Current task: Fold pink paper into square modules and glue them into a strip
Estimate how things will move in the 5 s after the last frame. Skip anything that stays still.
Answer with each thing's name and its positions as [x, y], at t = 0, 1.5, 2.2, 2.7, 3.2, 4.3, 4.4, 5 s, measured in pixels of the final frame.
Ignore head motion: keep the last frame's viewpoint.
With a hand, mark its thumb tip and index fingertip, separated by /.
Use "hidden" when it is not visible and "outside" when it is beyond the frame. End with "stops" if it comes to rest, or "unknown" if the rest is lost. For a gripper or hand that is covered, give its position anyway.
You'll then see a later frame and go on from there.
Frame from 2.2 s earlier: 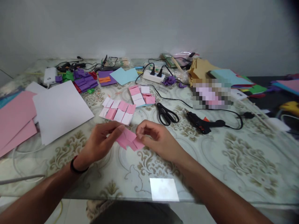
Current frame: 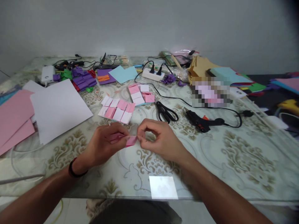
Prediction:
folded pink paper module: [129, 141] [130, 135] [133, 145] [132, 157] [133, 156] [134, 154] [134, 155] [130, 144]
left hand: [128, 137]/[128, 139] [127, 138]/[128, 117] [125, 139]/[126, 142] [127, 147]/[127, 152] [125, 149]/[130, 152] [129, 144]/[127, 142] [130, 145]/[128, 143] [126, 139]/[125, 139]
right hand: [141, 138]/[141, 139] [142, 135]/[136, 130] [136, 140]/[135, 141] [135, 148]/[135, 149] [136, 146]/[136, 151] [137, 145]/[140, 146] [137, 144]/[139, 145] [132, 138]/[134, 138]

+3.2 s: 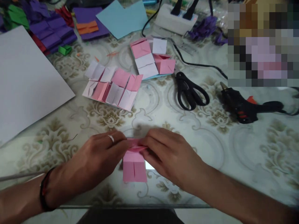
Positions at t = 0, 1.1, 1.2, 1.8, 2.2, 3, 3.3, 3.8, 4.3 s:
folded pink paper module: [135, 160] [136, 154] [136, 155] [132, 156] [124, 150] [127, 148] [123, 150] [125, 150] [124, 155]
left hand: [123, 148]/[131, 153] [129, 139]/[126, 136] [130, 140]/[127, 138] [124, 145]/[122, 145] [120, 143]/[113, 149] [125, 142]/[123, 138] [120, 135]/[118, 150] [121, 139]/[117, 152] [119, 142]/[116, 156]
right hand: [140, 145]/[140, 150] [140, 140]/[145, 143] [140, 139]/[144, 141] [136, 144]/[138, 144] [128, 141]/[139, 146] [129, 134]/[135, 124] [125, 134]/[133, 146] [121, 142]/[122, 142] [120, 143]/[130, 149]

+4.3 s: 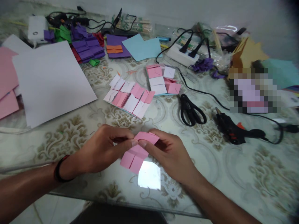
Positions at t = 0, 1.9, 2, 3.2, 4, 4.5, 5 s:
folded pink paper module: [138, 152] [143, 151] [139, 143] [143, 139] [144, 134] [141, 155] [138, 155]
left hand: [136, 140]/[130, 153] [139, 147]/[128, 158] [138, 147]/[136, 153] [137, 135]/[136, 131] [133, 136]/[135, 118] [136, 145]/[137, 127] [137, 143]/[137, 146]
right hand: [137, 141]/[143, 148] [138, 147]/[144, 148] [139, 147]/[143, 148] [146, 145]/[139, 128] [147, 140]/[141, 128] [138, 146]/[143, 150] [140, 148]/[146, 154]

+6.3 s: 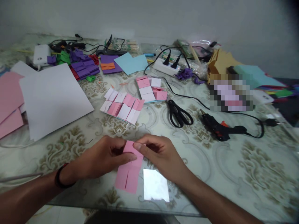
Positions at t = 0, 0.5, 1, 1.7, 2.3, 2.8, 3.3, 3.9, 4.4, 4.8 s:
folded pink paper module: [130, 167] [121, 155] [116, 143] [117, 143] [117, 143] [117, 144] [117, 141] [115, 146] [114, 149] [113, 152]
black-handled scissors: [178, 113] [178, 113] [173, 111] [171, 113] [171, 113] [171, 113] [170, 110] [194, 107] [166, 151] [165, 152]
black hot glue gun: [217, 128] [217, 128] [217, 128] [215, 125] [214, 95] [191, 88] [193, 92] stops
left hand: [134, 152]/[121, 162] [130, 144]/[124, 147] [115, 133]/[121, 135] unknown
right hand: [133, 145]/[134, 151] [159, 122]/[154, 124] [172, 119]/[168, 115] [210, 127]/[215, 121] [217, 83]/[211, 95] [201, 75]/[200, 79] [170, 115]/[174, 105] [190, 124]/[181, 109] [177, 177]/[150, 150] [171, 175]/[146, 151]

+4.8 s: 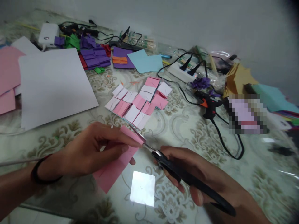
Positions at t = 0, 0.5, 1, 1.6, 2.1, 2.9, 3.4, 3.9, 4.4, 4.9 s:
folded pink paper module: [117, 161] [117, 162] [116, 162] [115, 163] [114, 163] [114, 162] [115, 160] [117, 161] [121, 169] [119, 171]
black-handled scissors: [177, 169] [177, 170] [177, 170] [176, 170] [175, 170] [171, 168] [172, 160] [177, 170] [166, 173] [164, 172]
left hand: [127, 148]/[141, 147] [126, 149]/[142, 151] [126, 149]/[141, 151] [126, 150]/[140, 151] [126, 149]/[141, 150] [127, 149]/[142, 149] [126, 147]/[140, 148] [128, 152]/[144, 154] [130, 161]/[148, 160] [129, 162]/[150, 159]
right hand: [194, 211]/[155, 165] [201, 211]/[156, 165] [202, 208]/[156, 166] [198, 206]/[156, 168] [192, 197]/[155, 170] [182, 193]/[154, 170] [179, 182]/[159, 165] [204, 211]/[158, 169] [180, 207]/[152, 171] [177, 206]/[149, 169]

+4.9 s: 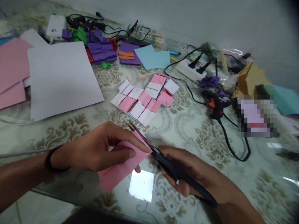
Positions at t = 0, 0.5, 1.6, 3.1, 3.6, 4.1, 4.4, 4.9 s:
folded pink paper module: [125, 163] [125, 164] [126, 139] [143, 153] [136, 139] [141, 147] [142, 147] [139, 147]
black-handled scissors: [169, 167] [169, 166] [188, 125] [201, 129] stops
left hand: [135, 155]/[156, 154] [136, 155]/[156, 153] [129, 123]/[134, 108] unknown
right hand: [181, 199]/[152, 164] [176, 196]/[150, 161] [194, 132]/[189, 121] [147, 141]/[152, 152] [143, 152]/[142, 138] [148, 148]/[142, 145] [149, 146]/[145, 143] [145, 148]/[139, 141]

